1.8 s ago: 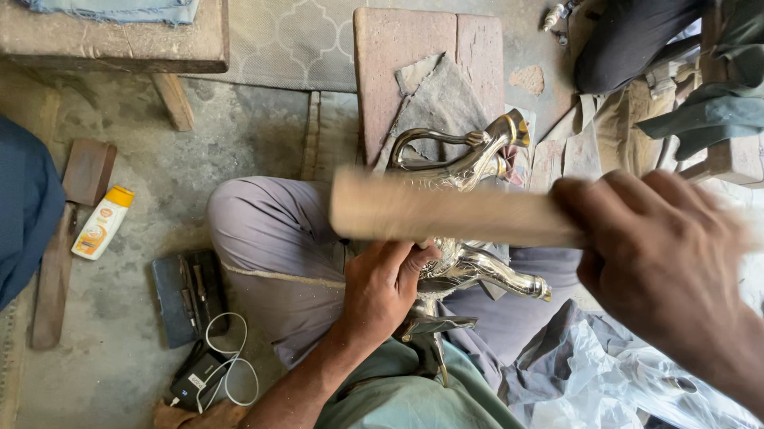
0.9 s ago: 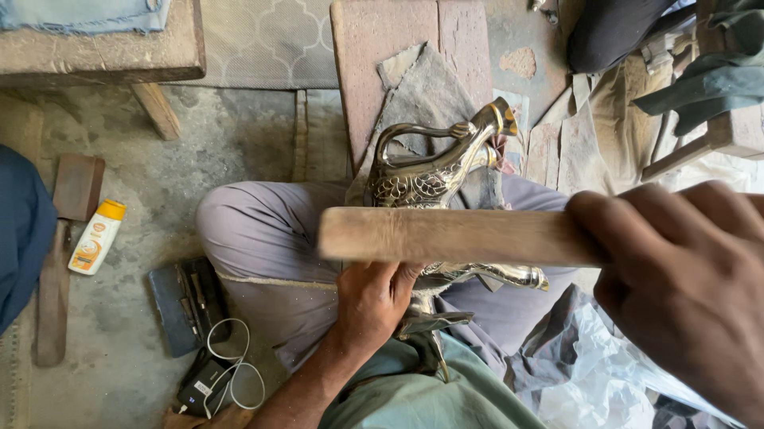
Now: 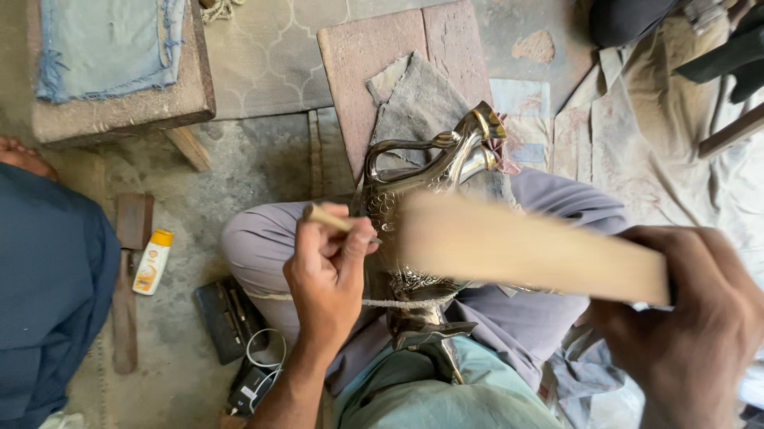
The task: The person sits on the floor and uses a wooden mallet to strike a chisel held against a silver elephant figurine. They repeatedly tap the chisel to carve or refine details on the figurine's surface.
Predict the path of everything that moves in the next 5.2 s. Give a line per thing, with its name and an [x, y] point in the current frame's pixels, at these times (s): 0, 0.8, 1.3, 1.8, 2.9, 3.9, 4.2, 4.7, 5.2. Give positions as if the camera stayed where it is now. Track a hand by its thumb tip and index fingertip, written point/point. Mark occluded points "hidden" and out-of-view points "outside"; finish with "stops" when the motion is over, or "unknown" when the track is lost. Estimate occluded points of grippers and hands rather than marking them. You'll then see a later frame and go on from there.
wooden mallet stick: [561, 260] [524, 195] [529, 215] [538, 205] [516, 253] [510, 258] [528, 250] [497, 266] [494, 273]
small chisel: [340, 224] [444, 212] [448, 217] [448, 222] [453, 246] [451, 250] [450, 250] hidden hidden
left hand: [362, 232]/[347, 218] [459, 228]/[444, 194] [458, 231]/[449, 200] [458, 238]/[449, 203] [458, 255]/[461, 229] [445, 261]/[468, 229] [438, 270]/[458, 238] [435, 273]/[453, 241] [418, 275]/[449, 245]
right hand: [601, 272]/[625, 249] [574, 250]/[593, 224] [582, 258]/[594, 231] [562, 276]/[582, 251] [571, 297]/[576, 261] [562, 301]/[570, 276] [544, 300]/[565, 284] [551, 311]/[564, 282] [551, 317]/[557, 285]

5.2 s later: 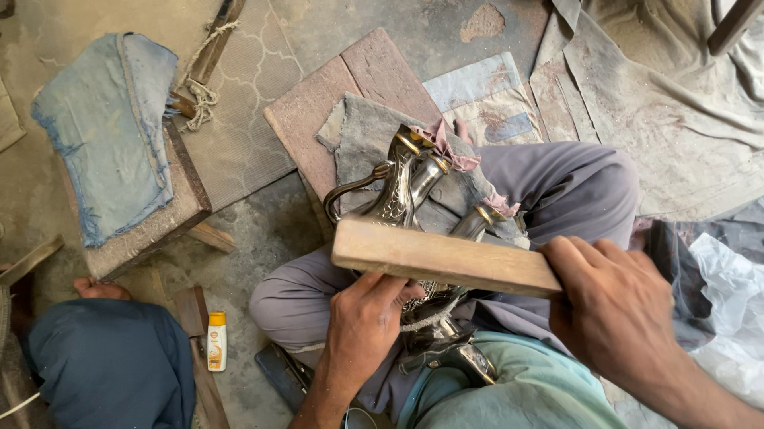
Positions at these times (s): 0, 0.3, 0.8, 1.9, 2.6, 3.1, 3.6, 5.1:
wooden mallet stick: [483, 266] [487, 267] [508, 229] [573, 222] [573, 218] [538, 247] [528, 242] [520, 230]
small chisel: hidden hidden [320, 275] [445, 219] [447, 228] [442, 228] stops
left hand: [403, 291]/[418, 258] [405, 296]/[413, 279] [341, 273]/[329, 263] [437, 233]/[447, 206] [425, 237]/[450, 217] [427, 238]/[447, 218] [429, 238]/[441, 219] [430, 246]/[434, 220]
right hand: [558, 295]/[551, 262] [540, 296]/[539, 259] [540, 277]/[553, 244] [566, 301]/[588, 253] [563, 299]/[575, 258] [554, 307]/[569, 256] [564, 299]/[571, 255] [583, 273]/[577, 225]

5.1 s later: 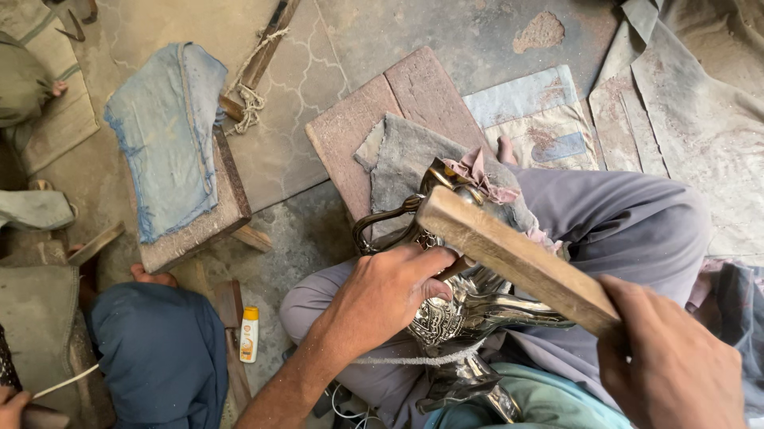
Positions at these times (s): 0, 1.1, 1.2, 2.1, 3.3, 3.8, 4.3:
wooden mallet stick: [543, 274] [534, 252] [566, 237] [570, 222] [536, 236] [518, 231] [503, 209]
small chisel: [451, 269] [441, 267] [440, 263] [434, 266] [433, 272] [421, 269] [406, 277]
left hand: [443, 285]/[450, 259] [429, 275]/[444, 253] [433, 281]/[441, 249] [434, 286]/[433, 256] [408, 284]/[436, 254] [416, 282]/[419, 256] [418, 296]/[402, 268]
right hand: [607, 332]/[607, 280] [601, 313]/[603, 268] [584, 309]/[608, 262] [585, 296]/[613, 239] [601, 291]/[599, 235] [577, 265]/[566, 221] [572, 235]/[551, 200]

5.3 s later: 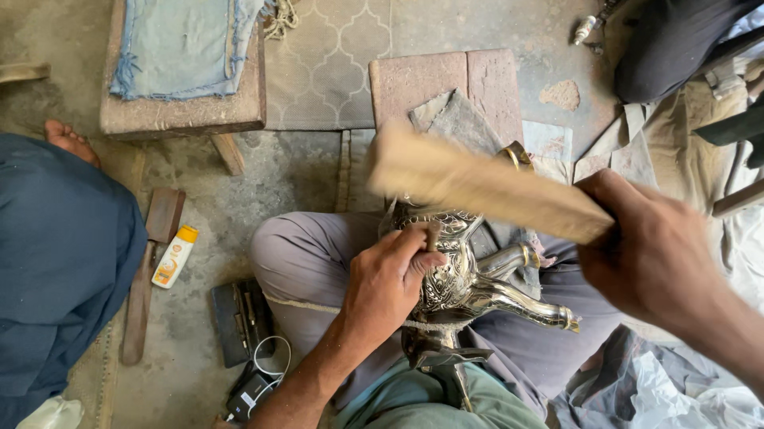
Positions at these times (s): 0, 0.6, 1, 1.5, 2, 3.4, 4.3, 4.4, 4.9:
wooden mallet stick: [525, 200] [518, 200] [526, 225] [510, 213] [508, 220] [481, 238] [485, 239] [521, 265] [506, 271]
small chisel: [431, 242] [429, 245] [429, 254] [426, 250] [425, 256] [413, 267] [414, 268] hidden hidden
left hand: [444, 256]/[432, 236] [438, 257]/[431, 237] [442, 259]/[433, 243] [441, 262]/[429, 243] [437, 268]/[426, 248] [430, 274]/[417, 264] [427, 276]/[417, 267] [424, 279]/[419, 268] [424, 283]/[421, 271]
right hand: [589, 236]/[585, 198] [598, 240]/[589, 217] [599, 244]/[596, 222] [586, 255]/[586, 228] [597, 239]/[587, 211] [562, 271]/[560, 241] [559, 279]/[561, 242] [574, 278]/[566, 247] [563, 279]/[558, 255]

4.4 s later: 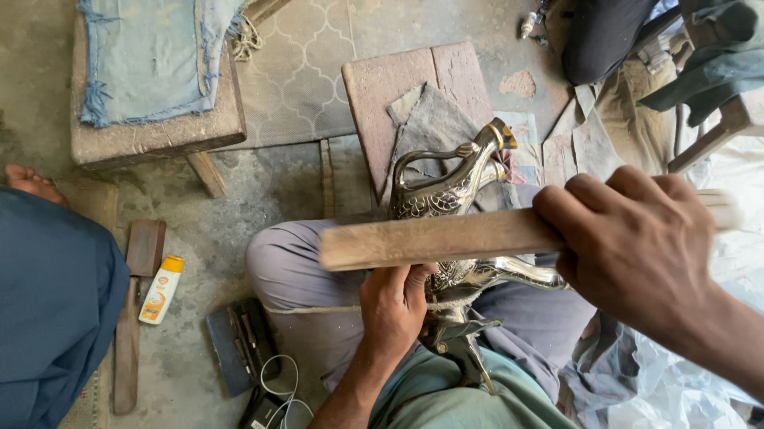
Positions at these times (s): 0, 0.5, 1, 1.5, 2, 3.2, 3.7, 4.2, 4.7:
wooden mallet stick: [519, 231] [507, 239] [483, 240] [495, 243] [494, 252] [490, 273] [484, 289] [497, 269] [521, 261]
left hand: [433, 261]/[426, 253] [433, 267]/[427, 257] [440, 273]/[437, 265] [433, 272]/[430, 259] [431, 276]/[428, 262] [429, 288]/[429, 278] [433, 290]/[432, 282] [439, 289]/[435, 278] [440, 288]/[444, 285]
right hand: [568, 233]/[557, 205] [560, 235]/[551, 213] [555, 253]/[548, 224] [566, 244]/[561, 216] [572, 249]/[562, 223] [569, 281]/[558, 251] [559, 269]/[555, 250] [568, 270]/[557, 248] [570, 260]/[562, 242]

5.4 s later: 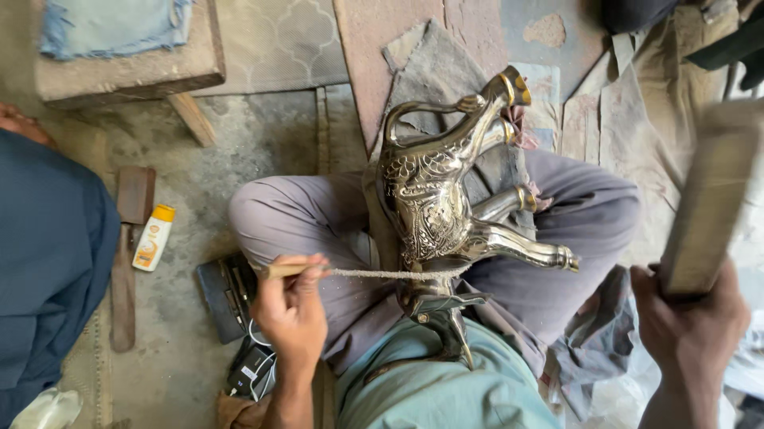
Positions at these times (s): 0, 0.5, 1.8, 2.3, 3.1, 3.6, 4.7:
wooden mallet stick: [704, 220] [624, 257] [607, 173] [620, 175] [609, 177] [615, 169] [631, 166]
small chisel: [292, 269] [356, 317] hidden hidden hidden hidden [325, 215]
left hand: [314, 263]/[309, 264] [369, 326]/[359, 322] [500, 211]/[501, 194] [520, 120]/[495, 107] [531, 126]/[494, 104] [486, 158]/[447, 127] [347, 216]/[324, 208]
right hand: [637, 273]/[670, 270] [572, 281]/[577, 282] [571, 218]/[593, 221] [584, 216]/[594, 215] [569, 214]/[588, 216] [572, 211]/[592, 209] [596, 210]/[615, 213]

